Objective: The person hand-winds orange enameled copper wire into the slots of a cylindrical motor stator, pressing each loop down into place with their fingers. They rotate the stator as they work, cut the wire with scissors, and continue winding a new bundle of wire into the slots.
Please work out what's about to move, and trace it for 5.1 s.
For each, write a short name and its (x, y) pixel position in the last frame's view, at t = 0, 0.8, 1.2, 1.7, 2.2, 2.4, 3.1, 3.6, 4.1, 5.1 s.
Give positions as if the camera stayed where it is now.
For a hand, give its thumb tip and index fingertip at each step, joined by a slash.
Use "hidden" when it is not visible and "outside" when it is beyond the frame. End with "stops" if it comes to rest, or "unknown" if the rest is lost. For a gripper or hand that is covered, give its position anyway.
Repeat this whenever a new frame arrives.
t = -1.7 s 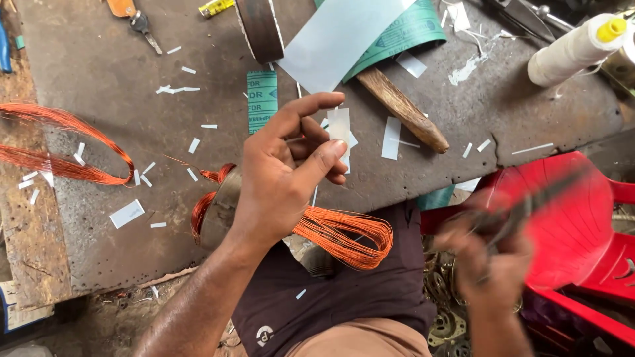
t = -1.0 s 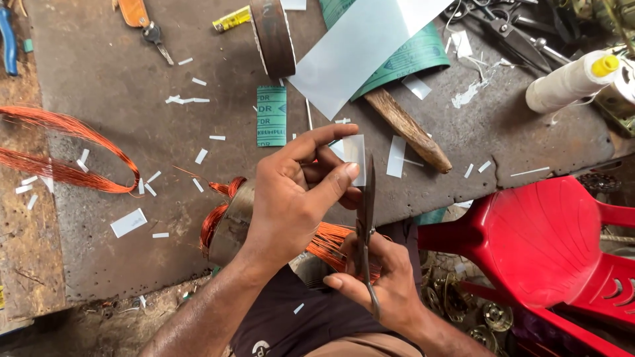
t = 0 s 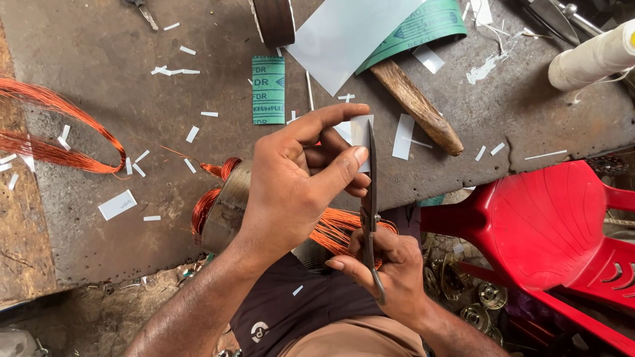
large metal scissors: (370, 212) (503, 128) (489, 129) stops
small white insulation strip: (362, 140) (369, 150) (370, 161) (375, 228) (381, 298) (288, 272) (297, 248) (308, 232) (288, 202) (280, 196)
motor stator with copper windings: (227, 206) (227, 206) (227, 206) (227, 206) (227, 206) (245, 201) (261, 174) (262, 182) (252, 184) (241, 191)
left hand: (356, 155)/(363, 114) (366, 153)/(372, 137) (372, 165)/(374, 155) (378, 174)/(385, 170) (232, 206)/(217, 178) (253, 190)/(238, 159) (276, 137)/(264, 124) (261, 133)/(256, 124) (202, 145)/(202, 139) (225, 163)/(224, 155)
right hand: (332, 263)/(355, 260) (495, 177)/(511, 146) (377, 177)/(389, 151) (388, 181)/(400, 170) (393, 293)/(393, 283) (303, 280)/(305, 271) (304, 260)/(309, 256) (317, 241)/(325, 237) (298, 213)/(295, 202) (292, 208)/(288, 194)

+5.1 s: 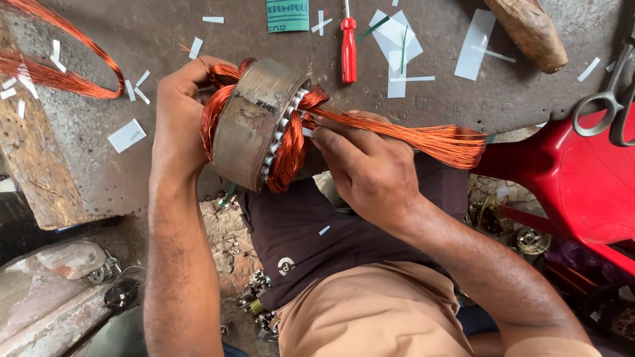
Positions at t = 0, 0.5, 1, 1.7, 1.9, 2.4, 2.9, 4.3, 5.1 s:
motor stator with copper windings: (259, 124) (258, 124) (258, 123) (263, 110) (263, 110) (264, 113) (260, 116) stops
left hand: (243, 85)/(241, 74) (248, 86)/(242, 78) (245, 86)/(244, 77) (235, 71)/(247, 76) (236, 71)/(247, 76) (236, 72)/(246, 75) (237, 72)/(245, 75) (244, 77)/(246, 74) (243, 83)/(250, 77)
right hand: (322, 148)/(317, 130) (319, 144)/(318, 130) (320, 142)/(315, 129) (315, 135)/(316, 122) (315, 135)/(316, 123) (321, 137)/(322, 124) (320, 141)/(322, 125) (330, 144)/(304, 123) (320, 139)/(314, 117)

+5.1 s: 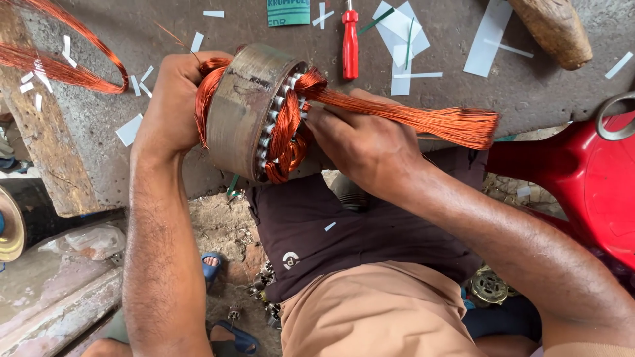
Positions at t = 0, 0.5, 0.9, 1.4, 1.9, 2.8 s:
right hand: (320, 134)/(314, 111) (338, 137)/(305, 115) (334, 133)/(305, 117) (310, 132)/(308, 109) (318, 129)/(307, 107) (335, 140)/(306, 111)

